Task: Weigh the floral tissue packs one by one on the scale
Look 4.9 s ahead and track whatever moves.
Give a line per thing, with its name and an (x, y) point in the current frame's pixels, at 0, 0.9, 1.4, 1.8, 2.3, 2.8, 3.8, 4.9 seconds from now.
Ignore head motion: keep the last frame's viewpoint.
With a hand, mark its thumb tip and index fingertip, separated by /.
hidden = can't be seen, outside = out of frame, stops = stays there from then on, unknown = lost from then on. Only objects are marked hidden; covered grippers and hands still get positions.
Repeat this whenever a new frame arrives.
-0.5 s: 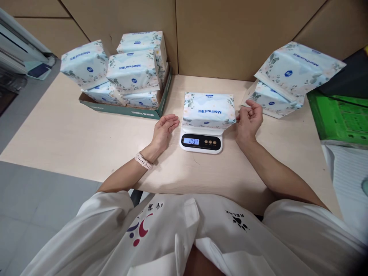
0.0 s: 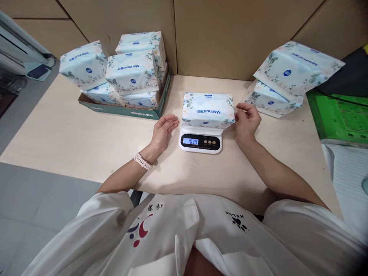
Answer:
floral tissue pack: (208, 110) (208, 110) (208, 110) (203, 110) (159, 76) (125, 25) (124, 18) (124, 18)
floral tissue pack: (297, 69) (297, 69) (297, 69) (297, 69) (297, 69) (297, 69) (291, 69) (207, 107)
right hand: (238, 105)/(238, 106) (241, 105)/(238, 106) (256, 114)/(235, 123) (234, 120)/(224, 113) (187, 120)/(198, 78) (140, 34)/(149, 19) (309, 75)/(314, 66) (235, 112)/(236, 105)

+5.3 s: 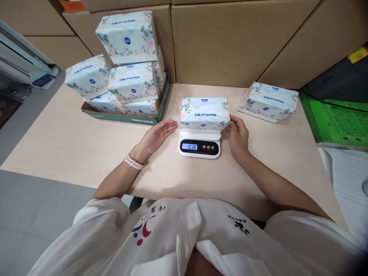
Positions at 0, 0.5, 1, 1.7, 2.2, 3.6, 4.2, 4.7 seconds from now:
floral tissue pack: (205, 113) (205, 113) (205, 113) (205, 113) (205, 113) (118, 69) (116, 58) (116, 58)
floral tissue pack: (270, 102) (270, 102) (270, 102) (270, 102) (270, 102) (270, 102) (270, 102) (246, 93)
left hand: (166, 121)/(174, 122) (167, 123)/(173, 122) (168, 123)/(173, 123) (169, 123)/(173, 123) (169, 124)/(173, 123) (108, 71)/(104, 66) (241, 78)/(240, 79) (226, 86)/(239, 82)
right hand: (229, 120)/(227, 117) (228, 122)/(225, 119) (227, 122)/(224, 119) (227, 122)/(225, 119) (228, 122)/(225, 119) (138, 74)/(141, 56) (312, 107)/(306, 97) (260, 108)/(253, 90)

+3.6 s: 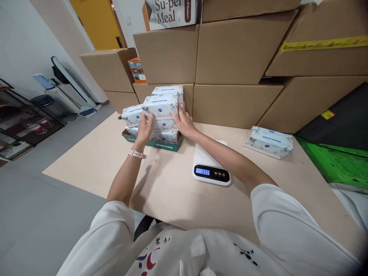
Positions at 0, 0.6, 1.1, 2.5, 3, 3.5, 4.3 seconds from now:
floral tissue pack: (269, 142) (269, 142) (247, 132) (214, 145) stops
left hand: (155, 112)/(151, 109) (243, 122)/(243, 123) (233, 127)/(242, 125) (181, 146)/(188, 147) stops
right hand: (172, 115)/(174, 105) (308, 147)/(301, 139) (260, 143)/(254, 131) (250, 151)/(239, 152) (252, 151)/(238, 152) (252, 150)/(238, 153) (253, 151)/(238, 158)

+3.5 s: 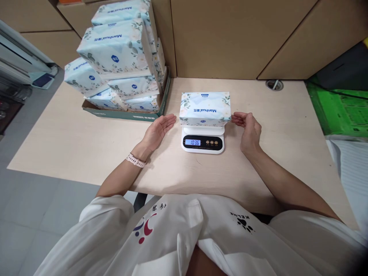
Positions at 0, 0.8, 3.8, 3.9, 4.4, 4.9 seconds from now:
floral tissue pack: (115, 50) (115, 50) (119, 50) (114, 36) (207, 102) (205, 109)
left hand: (164, 115)/(174, 117) (164, 115)/(174, 117) (73, 33)/(94, 25) (65, 30)/(88, 13) unknown
right hand: (252, 110)/(233, 115) (253, 111)/(233, 121) (137, 52)/(137, 37) unknown

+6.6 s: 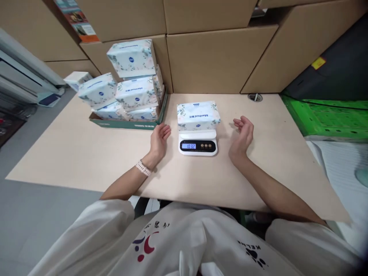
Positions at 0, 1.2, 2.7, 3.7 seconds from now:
floral tissue pack: (198, 116) (198, 116) (198, 116) (220, 107)
left hand: (159, 124)/(165, 124) (157, 124)/(166, 122) (162, 122)/(175, 118) (202, 109)/(203, 101)
right hand: (250, 122)/(241, 117) (241, 121)/(230, 119) (231, 122)/(220, 116) unknown

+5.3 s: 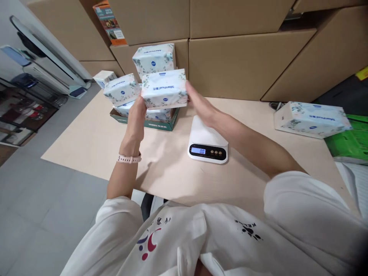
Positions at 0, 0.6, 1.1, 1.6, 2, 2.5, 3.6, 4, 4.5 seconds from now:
floral tissue pack: (164, 89) (214, 121) stops
left hand: (144, 94)/(154, 88) (196, 126)/(197, 115) (177, 125)/(181, 123) stops

